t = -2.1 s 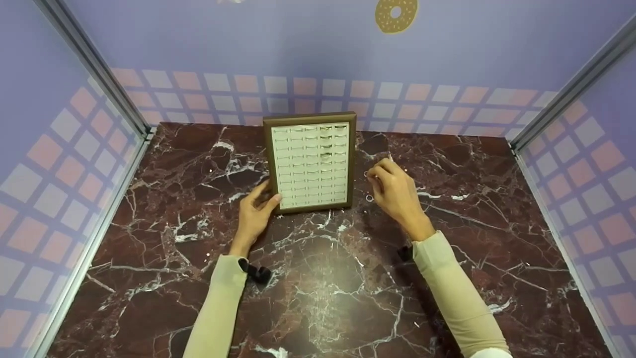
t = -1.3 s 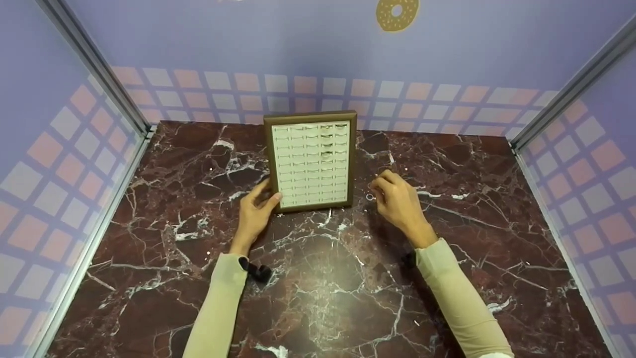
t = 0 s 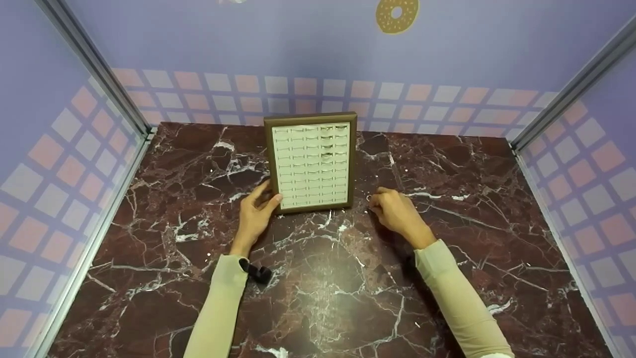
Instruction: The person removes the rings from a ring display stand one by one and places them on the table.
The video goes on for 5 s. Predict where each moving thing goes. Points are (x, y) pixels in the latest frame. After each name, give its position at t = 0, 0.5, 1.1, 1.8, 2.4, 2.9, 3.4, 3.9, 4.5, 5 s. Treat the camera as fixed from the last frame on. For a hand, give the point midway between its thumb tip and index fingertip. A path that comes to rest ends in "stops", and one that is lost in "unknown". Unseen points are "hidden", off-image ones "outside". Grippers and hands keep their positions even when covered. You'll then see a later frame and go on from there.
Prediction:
right hand: (369, 204) (370, 205) (369, 201) (358, 168) (349, 142) (343, 132) (339, 127) stops

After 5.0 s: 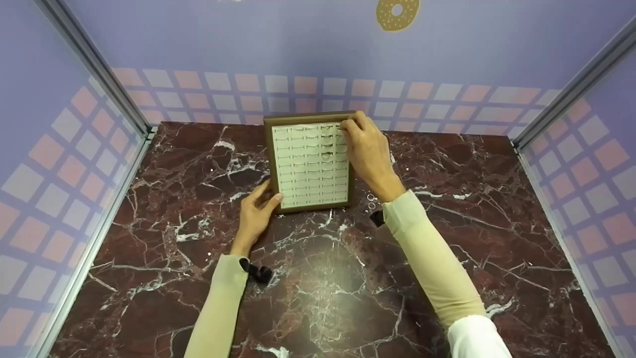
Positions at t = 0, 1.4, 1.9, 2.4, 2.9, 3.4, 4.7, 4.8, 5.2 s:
small metal ring: (342, 125) (352, 141) (358, 153) (368, 172) (379, 189) (381, 199) (382, 203) (382, 204) hidden
right hand: (340, 125) (351, 140) (359, 153) (369, 172) (378, 187) (382, 195) (381, 199) (380, 196) (366, 181)

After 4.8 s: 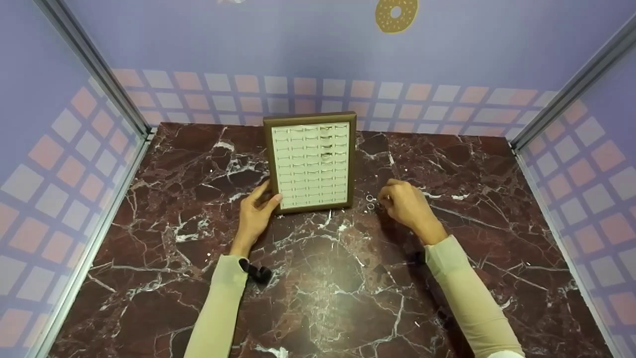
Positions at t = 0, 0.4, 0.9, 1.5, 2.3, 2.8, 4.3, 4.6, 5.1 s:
small metal ring: (327, 154) (327, 154) (327, 154) (326, 154) (325, 154) (325, 155) (355, 178) (364, 184) (378, 193)
right hand: (379, 197) (365, 182) (344, 163) (324, 153) (321, 151) (324, 153) (353, 175) (364, 181) (378, 190)

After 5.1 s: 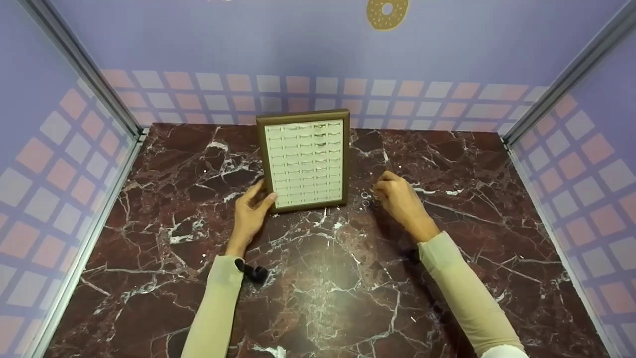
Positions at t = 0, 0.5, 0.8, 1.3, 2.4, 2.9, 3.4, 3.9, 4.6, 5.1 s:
small metal ring: (373, 190) (383, 196) (385, 198) (386, 202) (387, 202) (387, 203) hidden hidden hidden hidden
right hand: (373, 187) (382, 193) (389, 196) (388, 198) (387, 198) (380, 183) (353, 165) (329, 150) (317, 143) (319, 142)

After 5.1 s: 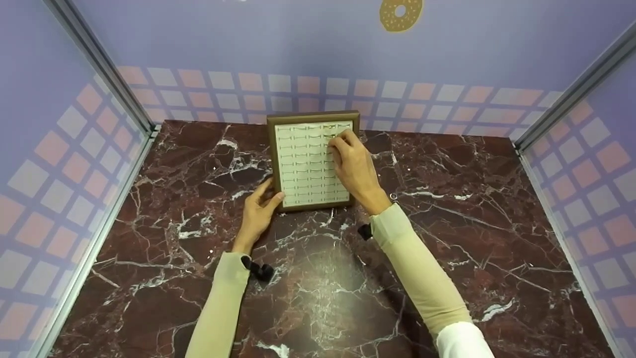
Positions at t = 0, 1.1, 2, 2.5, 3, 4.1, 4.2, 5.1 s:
small metal ring: (329, 144) (337, 152) (354, 168) (364, 175) (373, 187) (374, 212) stops
right hand: (328, 143) (334, 148) (353, 165) (366, 173) (371, 183) (374, 211) stops

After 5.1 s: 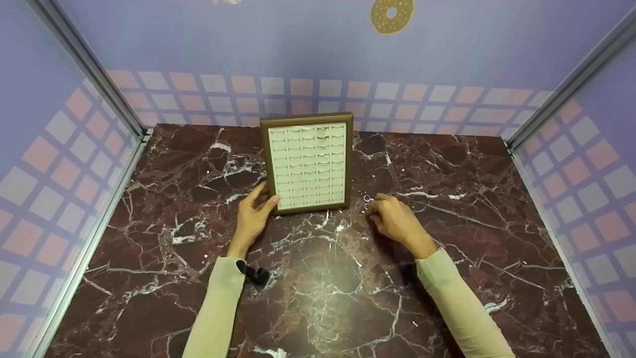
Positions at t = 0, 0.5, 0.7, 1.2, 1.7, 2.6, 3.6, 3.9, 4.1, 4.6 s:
small metal ring: (323, 137) (323, 137) (323, 137) (323, 137) (321, 137) (323, 137) (333, 147) (341, 151) (345, 153) (356, 162)
right hand: (367, 212) (359, 187) (348, 172) (328, 142) (319, 136) (320, 136) (333, 144) (340, 148) (345, 151) (355, 159)

